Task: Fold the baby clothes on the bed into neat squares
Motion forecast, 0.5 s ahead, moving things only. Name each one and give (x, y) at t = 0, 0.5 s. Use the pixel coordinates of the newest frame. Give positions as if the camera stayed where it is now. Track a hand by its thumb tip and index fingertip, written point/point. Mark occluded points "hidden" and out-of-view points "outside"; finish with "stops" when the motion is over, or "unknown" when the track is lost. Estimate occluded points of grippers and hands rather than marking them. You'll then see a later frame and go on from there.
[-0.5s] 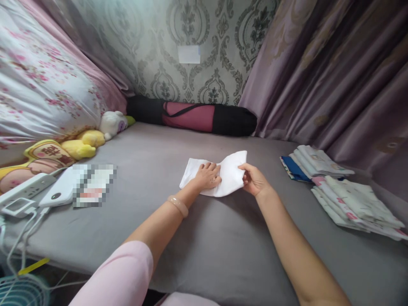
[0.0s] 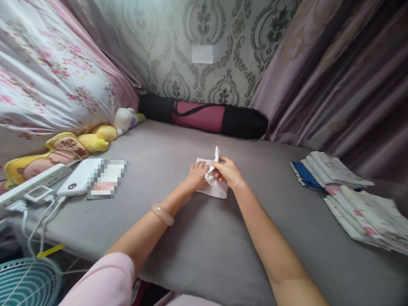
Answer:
left hand: (211, 178)/(211, 170) (191, 169)/(192, 177)
right hand: (211, 162)/(215, 159) (196, 167)/(201, 164)

